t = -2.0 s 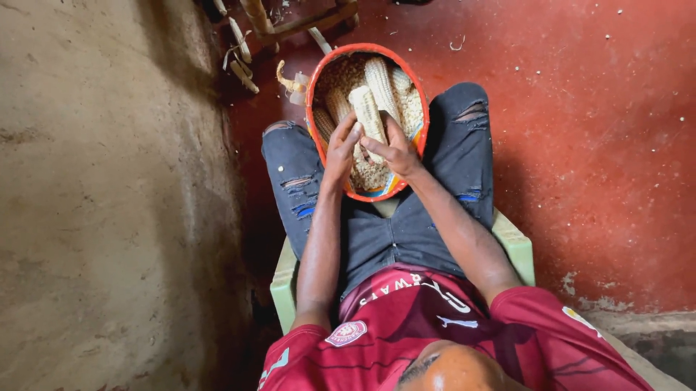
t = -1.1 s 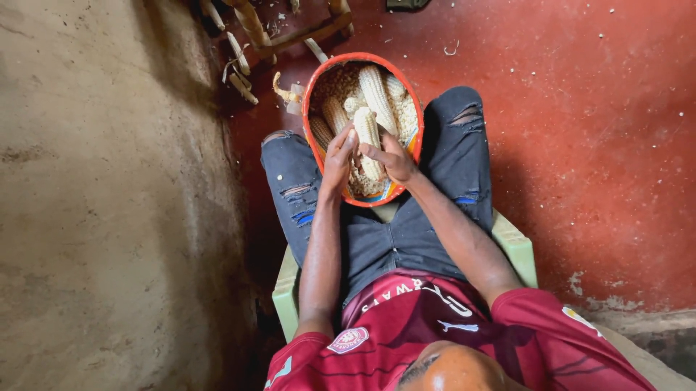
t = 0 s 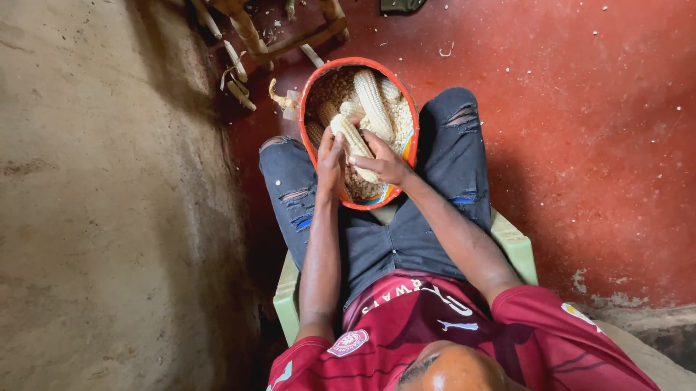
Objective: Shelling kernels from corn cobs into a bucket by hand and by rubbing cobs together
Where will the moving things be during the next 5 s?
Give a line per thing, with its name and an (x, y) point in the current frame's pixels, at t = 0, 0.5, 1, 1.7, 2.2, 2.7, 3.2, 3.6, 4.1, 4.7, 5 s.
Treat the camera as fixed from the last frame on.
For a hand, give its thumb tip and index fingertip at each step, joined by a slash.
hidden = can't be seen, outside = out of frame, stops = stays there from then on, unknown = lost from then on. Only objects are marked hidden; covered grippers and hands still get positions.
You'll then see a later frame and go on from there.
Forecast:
partly shelled white corn cob: (353, 148) (361, 147) (357, 146) (357, 147) (357, 147) (357, 146) (352, 143) (350, 143) (359, 136) (346, 134) (340, 125)
right hand: (351, 162)/(348, 137) (352, 155)/(350, 129) (351, 159)/(348, 134) (350, 167)/(346, 134) (351, 166)/(345, 138) (350, 160)/(347, 132) (349, 163)/(348, 142) (348, 167)/(344, 144) (354, 151)/(353, 139) (358, 143)/(348, 142) (358, 141)/(349, 147)

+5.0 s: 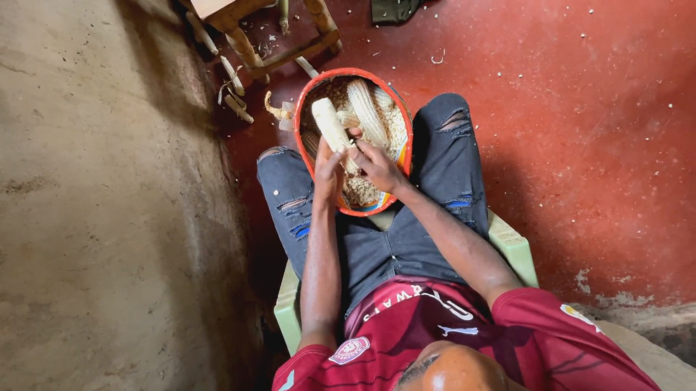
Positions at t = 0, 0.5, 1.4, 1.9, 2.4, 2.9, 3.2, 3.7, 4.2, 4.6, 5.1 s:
partly shelled white corn cob: (335, 134) (324, 135) (328, 135) (330, 138) (329, 139) (330, 137) (322, 143) (349, 138) stops
left hand: (344, 147)/(342, 125) (340, 143)/(325, 125) (348, 147)/(331, 129) (340, 143)/(338, 136) (345, 145)/(334, 135) (347, 147)/(334, 133) (328, 136)/(322, 120) (342, 143)/(346, 130) (351, 144)/(351, 127) stops
right hand: (353, 149)/(345, 155) (364, 136)/(364, 132) (362, 139)/(362, 134) (363, 139)/(362, 135) (362, 140)/(361, 135) (362, 139)/(361, 136) (345, 158)/(343, 153) (351, 158)/(344, 138) (352, 161)/(350, 143) (351, 164)/(350, 144) (345, 166)/(344, 143)

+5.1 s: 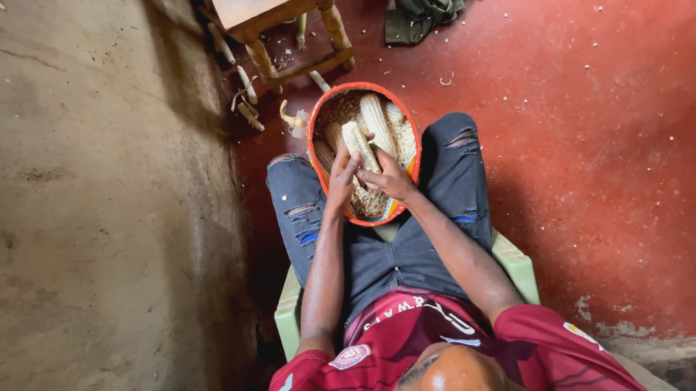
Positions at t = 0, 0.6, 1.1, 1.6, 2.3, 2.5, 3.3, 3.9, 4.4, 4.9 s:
partly shelled white corn cob: (361, 152) (364, 152) (359, 152) (347, 146) (333, 146) (341, 143) (340, 146) (344, 140) (338, 139) (336, 142)
left hand: (360, 152)/(367, 136) (362, 152)/(367, 136) (350, 148)/(357, 136) (338, 146)/(341, 138) (352, 152)/(337, 139) (362, 159)/(339, 137) (355, 159)/(342, 143) (361, 160)/(339, 129) (350, 160)/(334, 133) (350, 161)/(334, 136)
right hand: (355, 175)/(355, 152) (360, 175)/(359, 158) (362, 176)/(350, 153) (364, 168)/(349, 156) (379, 143)/(369, 156) (377, 145)/(368, 154) (374, 148)/(368, 152) stops

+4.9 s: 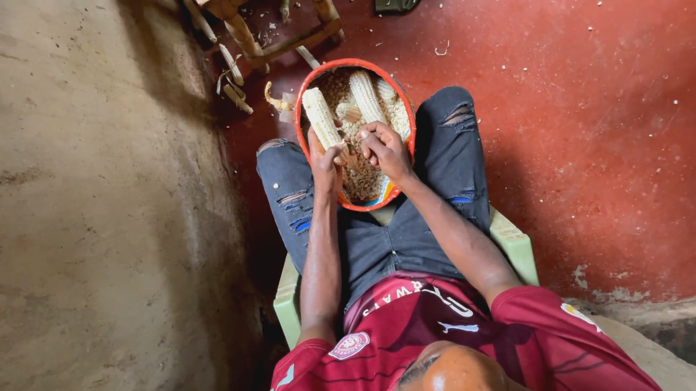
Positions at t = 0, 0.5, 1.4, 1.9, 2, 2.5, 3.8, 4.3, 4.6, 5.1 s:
partly shelled white corn cob: (325, 125) (328, 127) (339, 135) (346, 128) (351, 131) (354, 131) (347, 129) (352, 125) (356, 128) (339, 120)
left hand: (341, 144)/(323, 118) (346, 145)/(327, 127) (336, 131)/(340, 117) (343, 135)/(342, 118) (345, 135)/(345, 116) (349, 138)/(350, 112) (340, 135)/(343, 113) (343, 130)/(339, 111) (352, 139)/(345, 116) (346, 141)/(343, 116)
right hand: (363, 133)/(358, 135) (362, 133)/(358, 136) (351, 158)/(339, 142) (351, 150)/(346, 136) (350, 155)/(349, 136) (353, 156)/(351, 138) (350, 157)/(345, 136) (362, 151)/(353, 136) (360, 153)/(360, 144) (348, 156)/(353, 163)

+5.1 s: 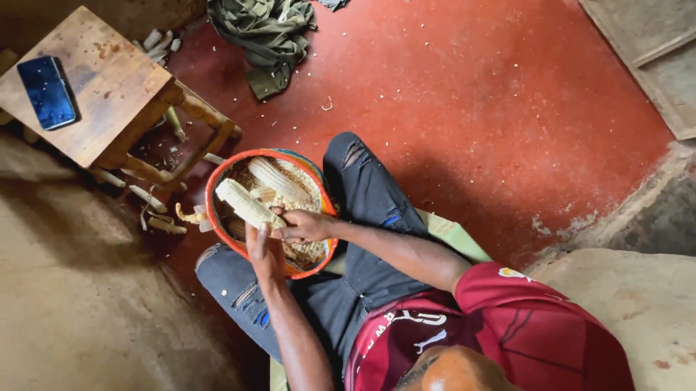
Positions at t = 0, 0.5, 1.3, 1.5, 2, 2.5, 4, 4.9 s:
partly shelled white corn cob: (250, 207) (237, 225) (244, 221) (238, 222) (237, 222) (254, 220) (265, 219) (257, 222)
left hand: (265, 222)/(254, 202) (258, 221)/(236, 217) (269, 223)/(254, 220) (259, 221)/(244, 218) (261, 222)/(246, 219) (253, 225)/(241, 214) (262, 225)/(250, 204) (256, 226)/(246, 204)
right hand: (273, 234)/(281, 237) (278, 204)/(280, 219) (275, 209)/(275, 218) (273, 211)/(275, 219) (272, 218)/(273, 221) (271, 242)/(263, 235) (275, 236)/(273, 229) (270, 239)/(264, 232)

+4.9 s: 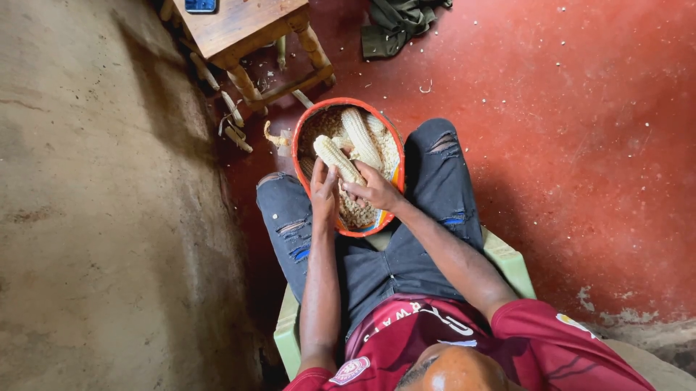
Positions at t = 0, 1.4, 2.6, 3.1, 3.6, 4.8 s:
left hand: (340, 167)/(338, 143) (333, 166)/(330, 143) (325, 166)/(323, 148) (328, 166)/(325, 151) (330, 166)/(326, 150) (325, 164)/(320, 148)

